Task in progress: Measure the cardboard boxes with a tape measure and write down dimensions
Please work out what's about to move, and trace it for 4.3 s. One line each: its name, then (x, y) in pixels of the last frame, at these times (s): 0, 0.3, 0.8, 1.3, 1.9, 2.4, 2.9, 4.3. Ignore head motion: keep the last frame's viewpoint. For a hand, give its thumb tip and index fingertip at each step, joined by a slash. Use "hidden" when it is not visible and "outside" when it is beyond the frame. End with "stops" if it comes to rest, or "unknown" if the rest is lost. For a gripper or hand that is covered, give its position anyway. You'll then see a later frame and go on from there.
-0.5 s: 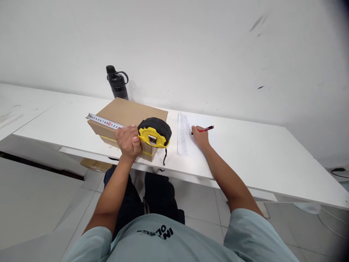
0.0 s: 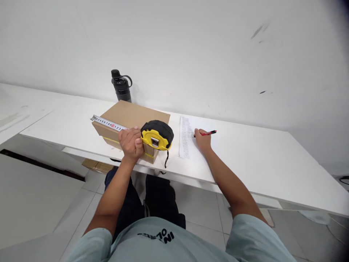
brown cardboard box: (130, 127) (130, 127) (127, 129) (127, 135) (129, 130) (132, 131) (137, 132) (145, 132)
yellow and black tape measure: (157, 135) (157, 136) (159, 137) (158, 140) (158, 117) (154, 123) (162, 124) (210, 107)
red and black pen: (206, 133) (197, 136) (183, 132) hidden hidden (186, 137) stops
left hand: (138, 140)/(143, 136) (138, 141)/(143, 137) (140, 142)/(146, 137) (142, 142)/(147, 138) (143, 136)/(129, 124) (141, 136)/(135, 126) (113, 127)/(117, 124) (136, 154)/(135, 140)
right hand: (195, 128)/(198, 137) (193, 132)/(193, 131) (188, 135)/(187, 130) (152, 139)/(156, 120) (151, 119)/(159, 103) (147, 121)/(147, 111) (157, 126)/(152, 112) (221, 94)/(220, 86)

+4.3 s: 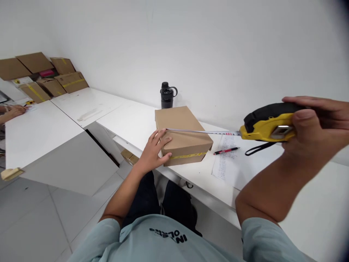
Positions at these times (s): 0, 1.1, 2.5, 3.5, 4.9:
brown cardboard box: (182, 135) (182, 136) (183, 134) (183, 135) (163, 131)
yellow and black tape measure: (272, 123) (248, 121) (236, 119) (227, 118) (250, 114)
left hand: (169, 153)/(171, 140) (178, 155)/(172, 138) (179, 152)/(167, 135) (180, 153)/(158, 135) (159, 165)/(153, 153)
right hand: (293, 109)/(293, 99) (271, 100)/(258, 103) (264, 99)/(247, 105) (257, 93)/(239, 102) (318, 87)/(273, 97)

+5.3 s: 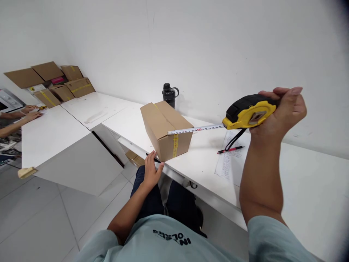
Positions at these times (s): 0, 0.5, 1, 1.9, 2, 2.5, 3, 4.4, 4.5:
brown cardboard box: (167, 131) (170, 130) (184, 130) (187, 127) stops
yellow and black tape measure: (250, 112) (253, 111) (242, 113) (246, 112) (242, 113) (236, 113) (236, 114) (228, 114) (228, 114)
left hand: (162, 162)/(156, 152) (171, 145)/(163, 129) (170, 144)/(169, 129) (176, 138)/(180, 133) (174, 136)/(179, 133) (177, 138)/(182, 132) stops
right hand: (320, 81)/(273, 94) (326, 84)/(277, 94) (296, 82)/(262, 94) (290, 87)/(267, 93) (280, 89)/(262, 94) (269, 91)/(254, 97) (270, 91)/(253, 98) (258, 95)/(234, 100) (254, 95)/(231, 101)

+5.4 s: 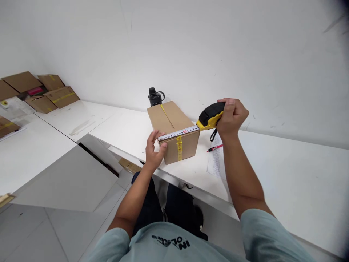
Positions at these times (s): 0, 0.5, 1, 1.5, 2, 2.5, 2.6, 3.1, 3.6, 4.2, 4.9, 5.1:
brown cardboard box: (173, 132) (156, 135) (160, 139) (159, 139) (157, 131) stops
yellow and black tape measure: (212, 116) (230, 110) (198, 121) (185, 123) (175, 131) (170, 129) (174, 124) stops
red and black pen: (215, 148) (215, 148) (215, 148) (215, 148) (215, 148) (215, 148) (215, 148) (215, 148) (215, 148) (217, 142) (223, 147) (221, 148)
sheet of paper with handwriting: (217, 159) (217, 159) (217, 159) (217, 159) (217, 159) (217, 159) (217, 159) (217, 159) (227, 155) (223, 157) (218, 154) (218, 154)
left hand: (165, 144)/(156, 130) (140, 160)/(128, 148) (166, 184)/(168, 172) (157, 164)/(155, 151) (168, 171)/(168, 158) (168, 167)/(168, 156) (168, 169)/(168, 157) (169, 173)/(169, 160) (195, 175)/(199, 171) (218, 155)/(210, 142) (208, 144)/(212, 145) (206, 144)/(214, 143)
right hand: (232, 100)/(216, 103) (266, 91)/(240, 101) (214, 106)/(205, 109) (189, 117)/(192, 112) (169, 138)/(174, 129) (171, 141)/(170, 130) (188, 138)/(186, 125) (242, 153)/(237, 147) (228, 152)/(220, 136) (227, 146)/(222, 145) (217, 149)/(220, 147) (215, 150)/(216, 149)

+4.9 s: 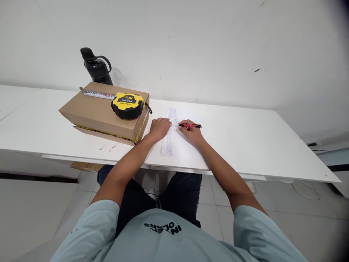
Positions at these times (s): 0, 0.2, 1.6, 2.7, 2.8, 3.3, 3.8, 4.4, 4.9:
left hand: (169, 124)/(172, 124) (167, 125)/(173, 122) (168, 125)/(172, 116) (169, 125)/(174, 116) (169, 125)/(175, 116) (171, 125)/(174, 116) (169, 125)/(174, 116) (167, 125)/(171, 118) (167, 128)/(170, 123)
right hand: (178, 127)/(179, 125) (176, 129)/(176, 127) (179, 130)/(180, 131) (182, 130)/(182, 131) (182, 130)/(182, 131) (182, 130)/(183, 131) (182, 129)/(184, 131) (180, 131)/(182, 133) (189, 127)/(188, 121)

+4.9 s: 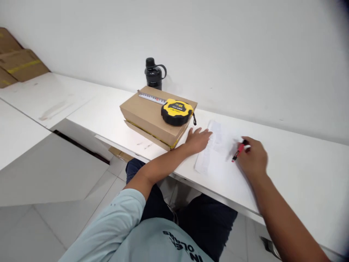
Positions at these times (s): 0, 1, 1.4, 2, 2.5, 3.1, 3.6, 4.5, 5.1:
brown cardboard box: (157, 118) (157, 118) (157, 118) (157, 118) (162, 131) (164, 131) (162, 129) (169, 125) (168, 124)
yellow and black tape measure: (177, 112) (173, 115) (181, 106) (191, 104) (190, 108) (173, 114) (180, 112) (219, 131) (227, 139)
red and black pen: (238, 151) (239, 142) (239, 142) (239, 142) (239, 142) (239, 142) (239, 142) hidden hidden
right hand: (237, 145)/(237, 138) (166, 126)/(169, 106) (175, 108)/(179, 99) (195, 93)/(189, 96) (199, 90)/(190, 100) (177, 106)/(173, 110) (171, 119)/(180, 98) (206, 139)/(218, 115) (217, 146)/(230, 122)

